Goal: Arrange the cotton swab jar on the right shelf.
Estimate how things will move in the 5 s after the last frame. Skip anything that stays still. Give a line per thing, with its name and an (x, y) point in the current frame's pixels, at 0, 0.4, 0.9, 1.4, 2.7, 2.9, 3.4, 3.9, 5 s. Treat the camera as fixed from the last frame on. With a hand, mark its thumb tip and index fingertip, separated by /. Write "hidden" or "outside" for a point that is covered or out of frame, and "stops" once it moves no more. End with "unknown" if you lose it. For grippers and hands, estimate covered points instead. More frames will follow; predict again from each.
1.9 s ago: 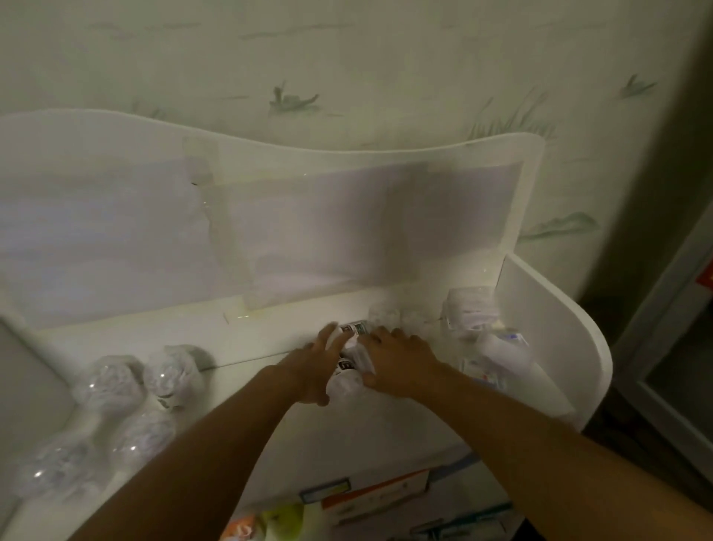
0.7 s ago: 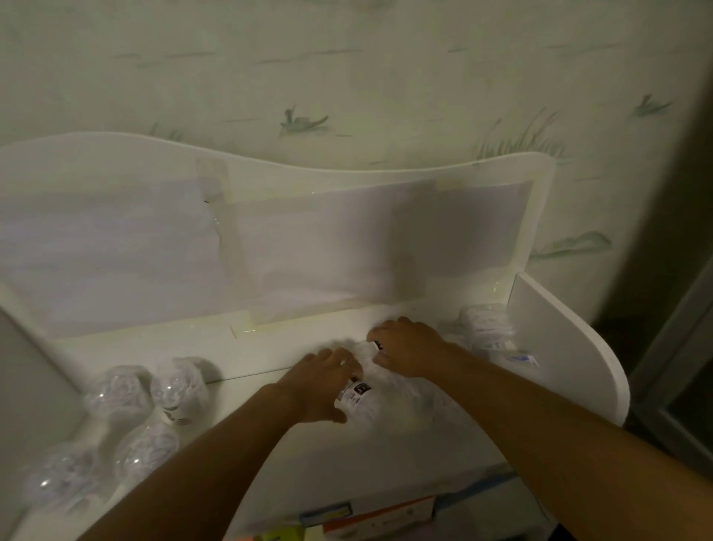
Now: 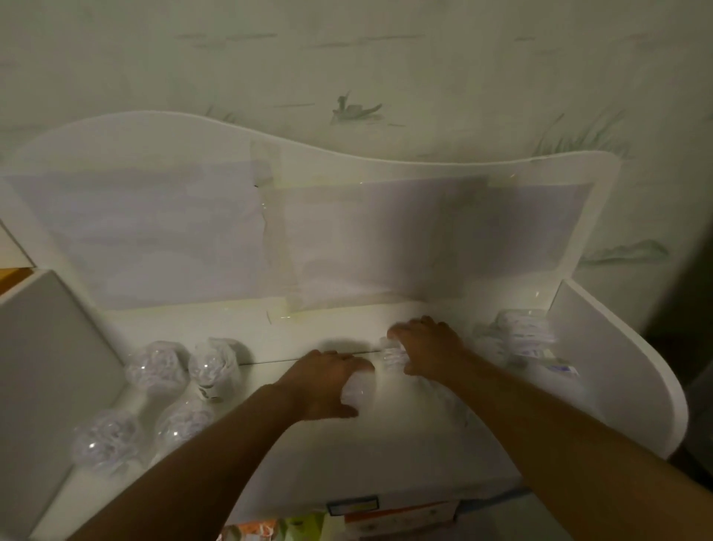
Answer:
small clear cotton swab jar: (356, 389) (316, 362) (310, 359) (296, 363) (308, 370) (310, 354) stops
small clear cotton swab jar: (393, 354) (392, 355) (383, 351) (360, 350) stops
small clear cotton swab jar: hidden hidden hidden hidden (441, 386) (441, 386) (441, 386) (450, 386) (423, 376)
small clear cotton swab jar: hidden hidden hidden hidden (486, 404) (486, 404) (486, 404) hidden (467, 383)
left hand: (362, 406)/(373, 356) (329, 375)/(325, 335) (319, 373)/(313, 327) (304, 372)/(302, 326) (327, 339)/(329, 306) (336, 341)/(338, 321) (383, 337)/(390, 315) (428, 391)/(457, 354) (427, 398)/(419, 355)
right hand: (408, 361)/(393, 334) (399, 369)/(396, 338) (391, 370)/(383, 334) (367, 377)/(357, 330) (400, 355)/(399, 318) (424, 347)/(424, 322) (457, 358)/(458, 333) (468, 409)/(463, 357) (475, 406)/(452, 352)

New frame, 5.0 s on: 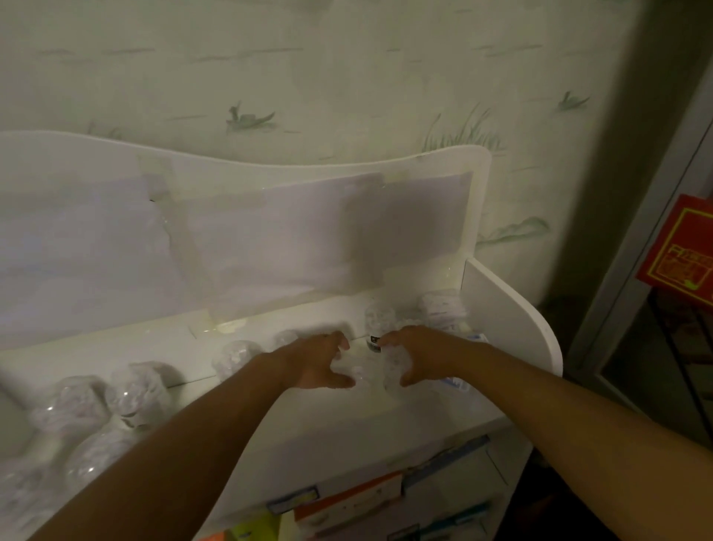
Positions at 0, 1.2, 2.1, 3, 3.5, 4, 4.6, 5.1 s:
small clear cotton swab jar: (351, 365) (262, 404) (227, 411) hidden hidden (231, 407) stops
small clear cotton swab jar: (394, 365) (321, 385) (289, 395) hidden hidden (286, 387) stops
small clear cotton swab jar: (380, 323) (380, 323) (380, 323) (382, 329) (374, 339) (348, 331) (292, 384) (197, 471)
small clear cotton swab jar: hidden (406, 337) (406, 337) (411, 331) (406, 328) (380, 327) (341, 383) (272, 450)
left hand: (355, 384)/(347, 346) (255, 414)/(281, 368) (225, 424)/(244, 367) (373, 338)/(386, 300) (378, 352)/(383, 308) (357, 337)/(355, 293) (306, 387)/(308, 329) (213, 473)/(217, 408)
right hand: (399, 384)/(377, 338) (318, 395)/(302, 355) (284, 410)/(268, 361) (414, 345)/(401, 307) (398, 345)/(394, 305) (387, 350)/(366, 309) (345, 404)/(327, 351) (275, 468)/(264, 411)

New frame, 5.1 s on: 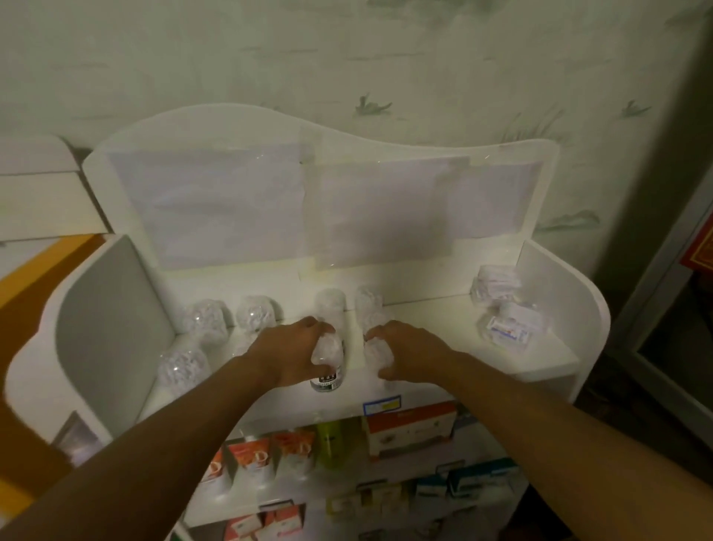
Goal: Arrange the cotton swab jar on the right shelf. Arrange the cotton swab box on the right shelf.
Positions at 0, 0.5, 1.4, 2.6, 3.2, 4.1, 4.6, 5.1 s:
flat cotton swab box with blue label: hidden hidden hidden (497, 284) (499, 287) (482, 295) stops
left hand: (336, 366)/(333, 326) (348, 374)/(344, 333) (362, 312)/(360, 298) (491, 304)/(496, 261) (502, 310)/(491, 266) (489, 315)/(470, 283) (500, 319)/(481, 282) (497, 317)/(479, 277)
right hand: (377, 372)/(365, 334) (383, 369)/(369, 331) (394, 347)/(394, 307) (501, 299)/(500, 264) (495, 302)/(506, 268) (481, 311)/(481, 280) (495, 312)/(490, 283) (481, 306)/(474, 278)

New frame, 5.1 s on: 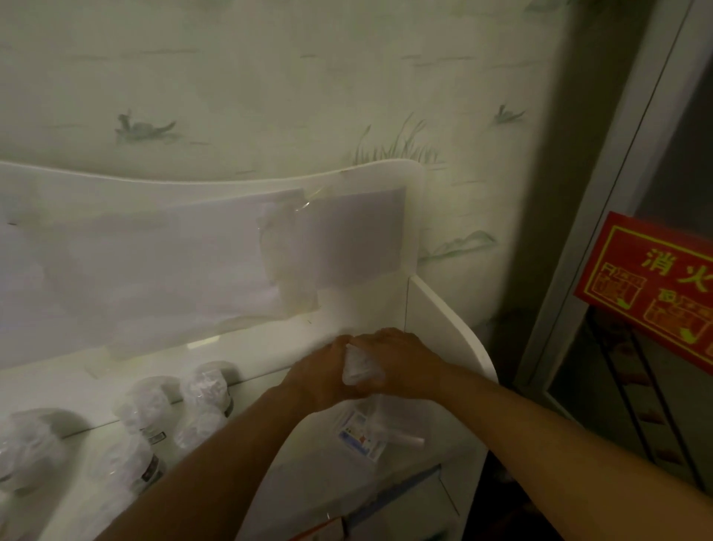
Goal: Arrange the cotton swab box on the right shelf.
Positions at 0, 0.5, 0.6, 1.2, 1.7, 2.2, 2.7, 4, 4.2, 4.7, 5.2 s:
flat cotton swab box with blue label: (356, 366) (321, 350) (311, 358) (306, 371) (309, 366) (317, 372) (301, 366) stops
flat cotton swab box with blue label: hidden (358, 330) (356, 327) (363, 345) stops
flat cotton swab box with blue label: (361, 436) (361, 436) (361, 436) (361, 436) (361, 436) (361, 436) (364, 440) (331, 408) (307, 390) (315, 401) (306, 402)
flat cotton swab box with blue label: (399, 422) (399, 422) (399, 422) (399, 422) (399, 422) (399, 422) (389, 421) (380, 394) (361, 393) (391, 410) (381, 420)
left hand: (373, 390)/(356, 332) (324, 368)/(319, 331) (314, 375)/(313, 335) (309, 381)/(307, 346) (311, 374)/(309, 345) (328, 379)/(329, 351) (353, 442)/(373, 385) (339, 432)/(341, 387) (315, 423)/(309, 375) (326, 423)/(321, 375) (315, 417)/(310, 370)
right hand: (350, 380)/(347, 336) (355, 356)/(340, 308) (355, 350)/(340, 308) (366, 360)/(368, 328) (376, 355)/(373, 338) (367, 364)/(365, 347) (378, 453)/(367, 391) (376, 408)/(366, 358) (363, 406)/(353, 359) (402, 425)/(376, 371) (355, 384)/(365, 368)

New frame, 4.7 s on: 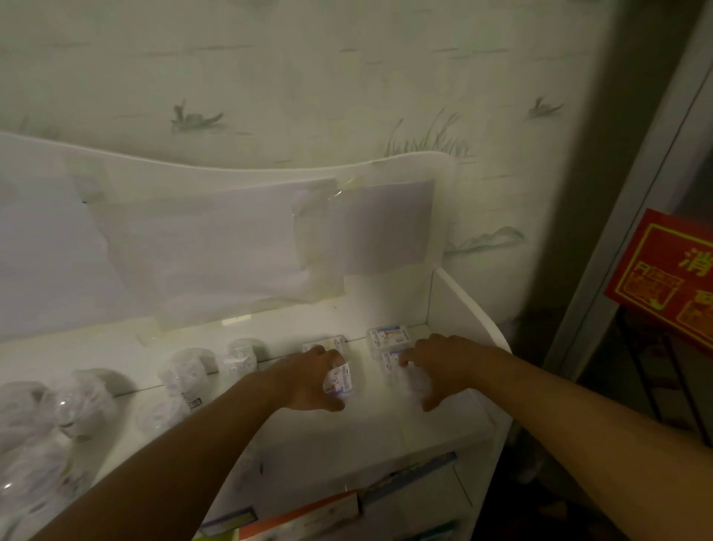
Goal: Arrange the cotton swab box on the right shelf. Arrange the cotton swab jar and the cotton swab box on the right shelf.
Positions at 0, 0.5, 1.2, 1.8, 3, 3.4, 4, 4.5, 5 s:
flat cotton swab box with blue label: (411, 382) (404, 380) (404, 380) hidden (336, 431) (355, 427) (357, 423) (350, 420) (350, 420)
flat cotton swab box with blue label: (433, 386) (433, 386) (433, 386) (428, 382) (416, 407) (406, 402) (410, 405) (414, 406) (406, 414)
left hand: (347, 402)/(344, 358) (337, 396)/(334, 353) (349, 390)/(341, 349) (411, 417)/(401, 371) (337, 451)/(337, 388) (353, 444)/(345, 393) (352, 444)/(352, 392) (353, 421)/(348, 373) (192, 416)/(203, 365)
right hand: (420, 410)/(397, 358) (376, 369)/(386, 355) (379, 365)/(377, 355) (421, 405)/(413, 365) (415, 428)/(404, 377) (404, 420)/(390, 373) (411, 429)/(392, 378) (402, 413)/(394, 375) (279, 366)/(271, 326)

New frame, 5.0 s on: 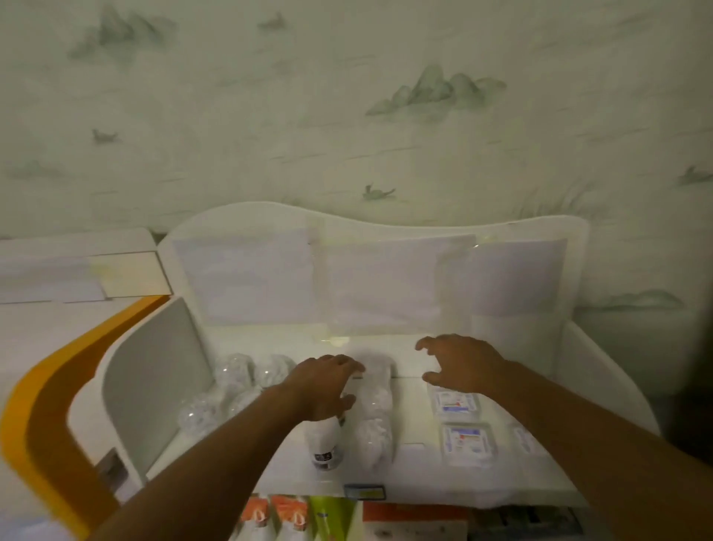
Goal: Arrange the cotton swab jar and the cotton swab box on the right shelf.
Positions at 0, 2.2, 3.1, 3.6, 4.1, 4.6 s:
large domed cotton swab jar: (233, 373) (213, 368) (201, 369) (198, 363) stops
left hand: (358, 394)/(365, 361) (201, 372)/(219, 368) (195, 379)/(205, 367) (213, 357)/(224, 360) (260, 371)/(266, 354) (248, 369)/(265, 370)
right hand: (420, 373)/(414, 343) (234, 372)/(229, 370) (212, 372)/(237, 367) (221, 364)/(228, 351) (263, 381)/(275, 362) (275, 369)/(280, 364)

